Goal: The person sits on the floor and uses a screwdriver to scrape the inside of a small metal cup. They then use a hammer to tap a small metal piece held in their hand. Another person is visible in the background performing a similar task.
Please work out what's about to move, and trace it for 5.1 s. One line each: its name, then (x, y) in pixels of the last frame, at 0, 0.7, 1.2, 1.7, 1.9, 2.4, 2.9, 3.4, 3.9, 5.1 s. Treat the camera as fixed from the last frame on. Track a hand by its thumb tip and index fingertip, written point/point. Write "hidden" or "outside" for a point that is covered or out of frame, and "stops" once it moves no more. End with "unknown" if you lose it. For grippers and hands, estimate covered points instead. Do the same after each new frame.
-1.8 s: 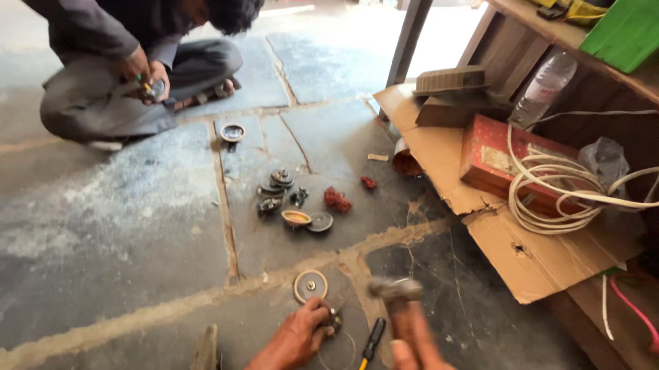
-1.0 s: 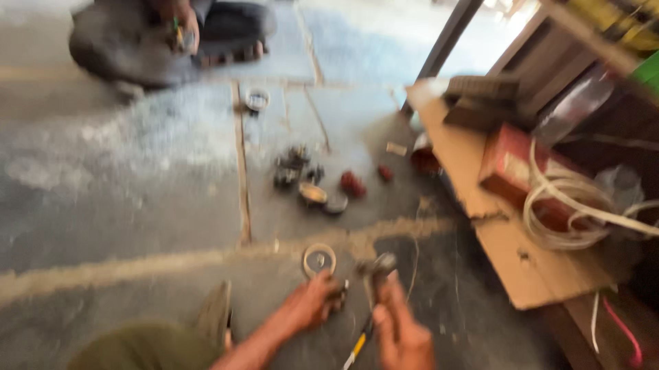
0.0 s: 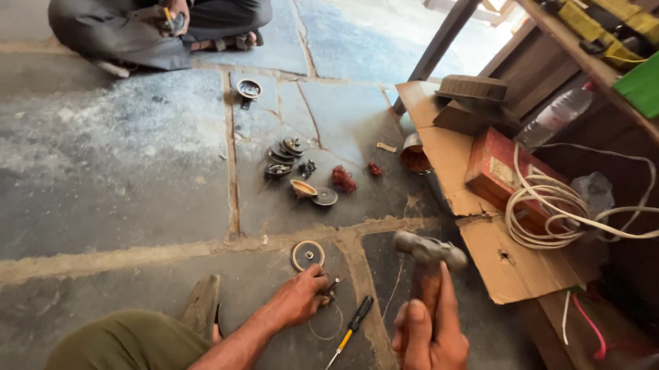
ball-peen hammer with wooden handle: (426, 283) (359, 294) (362, 288) (415, 285) (411, 284) (384, 293) (395, 319) (372, 306) (353, 311) (406, 305)
right hand: (412, 307)/(435, 278) (357, 306)/(371, 269) (359, 307)/(371, 274) (414, 293)/(410, 277) (411, 293)/(408, 278) (382, 312)/(396, 281) (383, 331)/(403, 296) (362, 325)/(379, 288) (353, 319)/(367, 288) (400, 327)/(410, 296)

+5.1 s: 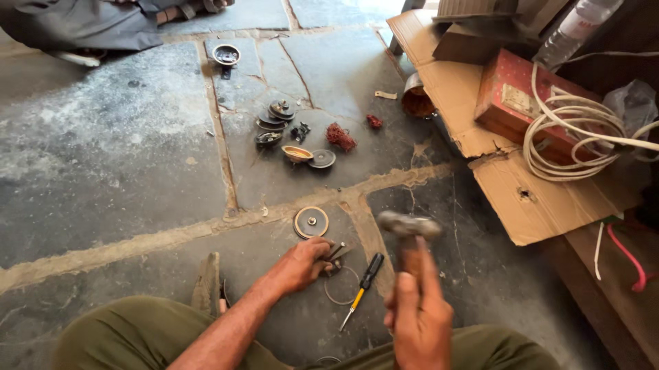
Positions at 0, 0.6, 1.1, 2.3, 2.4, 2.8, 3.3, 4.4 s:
ball-peen hammer with wooden handle: (410, 256) (383, 253) (404, 254) (373, 274) (373, 274) (351, 275) (355, 273) (367, 263)
right hand: (404, 280)/(414, 246) (378, 266)/(384, 236) (402, 261)/(399, 245) (373, 291)/(387, 256) (372, 295)/(389, 259) (350, 290)/(362, 254) (353, 288)/(365, 254) (365, 280)/(376, 249)

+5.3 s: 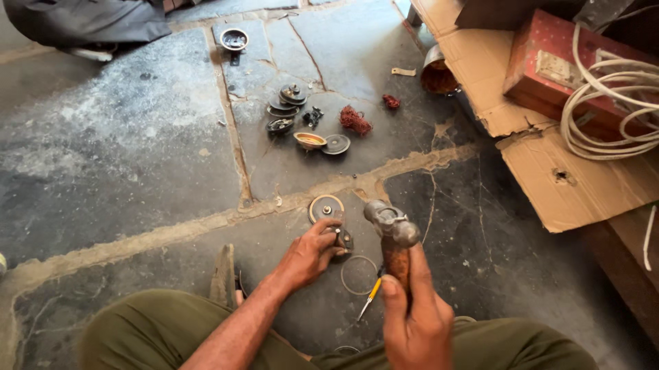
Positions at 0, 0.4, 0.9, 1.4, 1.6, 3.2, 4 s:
ball-peen hammer with wooden handle: (396, 256) (397, 245) (386, 244) (394, 232) (399, 240) (425, 235) (398, 225)
right hand: (387, 278)/(410, 240) (384, 264)/(404, 224) (375, 264)/(395, 219) (391, 253)/(406, 217) (395, 254)/(408, 221) (391, 254)/(404, 220) (393, 248)/(412, 212)

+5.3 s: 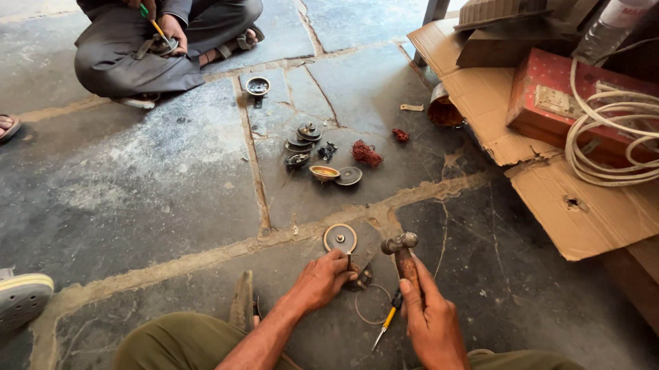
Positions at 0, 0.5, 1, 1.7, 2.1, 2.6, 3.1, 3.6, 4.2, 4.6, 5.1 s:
ball-peen hammer with wooden handle: (407, 269) (401, 278) (425, 286) (370, 295) (389, 284) (432, 273) (406, 277) (412, 273) (371, 266) (369, 272) (360, 273)
round dark horn body with metal bracket: (357, 277) (358, 280) (359, 283) (354, 285) (359, 283) (355, 281) (359, 287) (352, 278) (345, 284) (339, 264) (338, 262)
thin metal punch: (349, 262) (355, 275) (358, 279) (357, 279) (356, 279) (351, 275) (368, 292) (365, 294) (356, 286) (349, 280) hidden
left hand: (353, 276)/(351, 273) (355, 288)/(354, 280) (355, 290)/(355, 282) (353, 290)/(355, 283) (349, 289)/(352, 280) (352, 286)/(351, 282) (363, 298)/(366, 289) (359, 277)/(355, 258) (349, 279)/(345, 264) (342, 264)/(329, 254) (339, 264)/(331, 237)
right hand: (402, 280)/(412, 253) (400, 298)/(413, 257) (416, 310)/(434, 271) (372, 308)/(381, 275) (393, 298)/(381, 278) (431, 281)/(419, 282) (382, 291)/(396, 276) (390, 282)/(403, 265) (362, 276)/(372, 242) (360, 280)/(369, 248) (353, 280)/(359, 248)

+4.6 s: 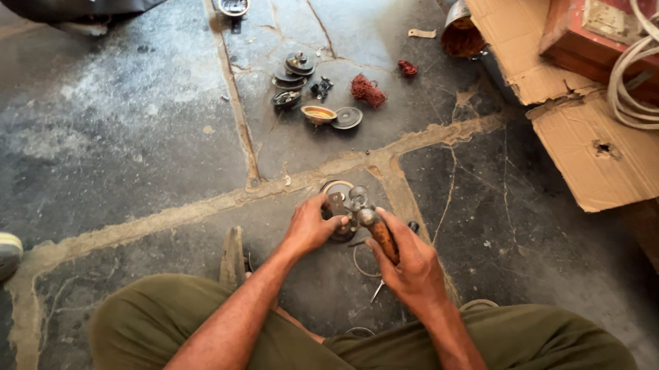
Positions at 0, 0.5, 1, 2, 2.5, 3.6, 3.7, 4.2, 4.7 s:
ball-peen hammer with wooden handle: (381, 234) (370, 235) (355, 240) (371, 271) (380, 272) (444, 257) (408, 258) stops
round dark horn body with metal bracket: (341, 220) (340, 218) (334, 223) (340, 233) (342, 233) (342, 239) stops
thin metal punch: (357, 244) hidden hidden hidden hidden (350, 235) (350, 238) (337, 223) (340, 225)
left hand: (345, 220)/(330, 209) (342, 220)/(332, 191) (348, 238)/(346, 199) (347, 248)/(345, 239) (347, 246)/(346, 238) (345, 247)/(344, 238) (347, 249)/(344, 240) (344, 241)/(332, 233) (345, 244)/(335, 235)
right hand: (370, 242)/(381, 208) (361, 242)/(370, 207) (358, 246)/(356, 213) (368, 294)/(383, 240) (372, 292)/(389, 240) (414, 281)/(452, 234) (380, 279)/(404, 234) (395, 265)/(409, 232) (395, 266)/(410, 231)

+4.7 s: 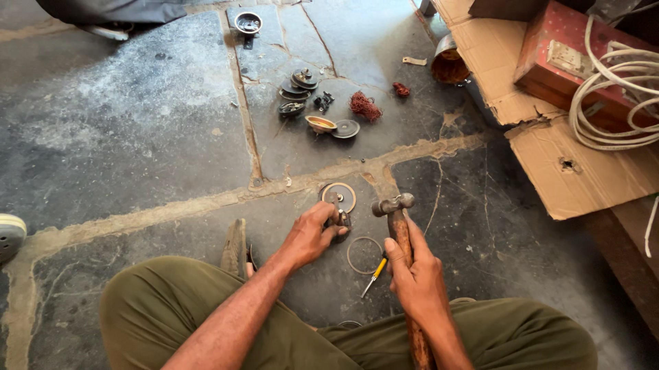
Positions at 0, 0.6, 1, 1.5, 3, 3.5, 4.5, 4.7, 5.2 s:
ball-peen hammer with wooden handle: (399, 233) (396, 235) (397, 234) (417, 235) (397, 233) (395, 233) (388, 239) (397, 240) (376, 245)
thin metal punch: (339, 214) (341, 220) (347, 226) (346, 226) (341, 220) (342, 221) (347, 233) (346, 230) (342, 229)
left hand: (342, 230)/(334, 222) (343, 232)/(336, 226) (344, 235)/(340, 228) (342, 235)/(340, 229) (344, 234)/(338, 224) (344, 233)/(339, 228) stops
right hand: (388, 241)/(401, 216) (385, 246)/(399, 218) (388, 254)/(409, 215) (400, 251)/(427, 216) (390, 243)/(405, 208) (389, 244)/(405, 210) (384, 260)/(403, 222) (382, 255)/(398, 220) (367, 260)/(384, 216)

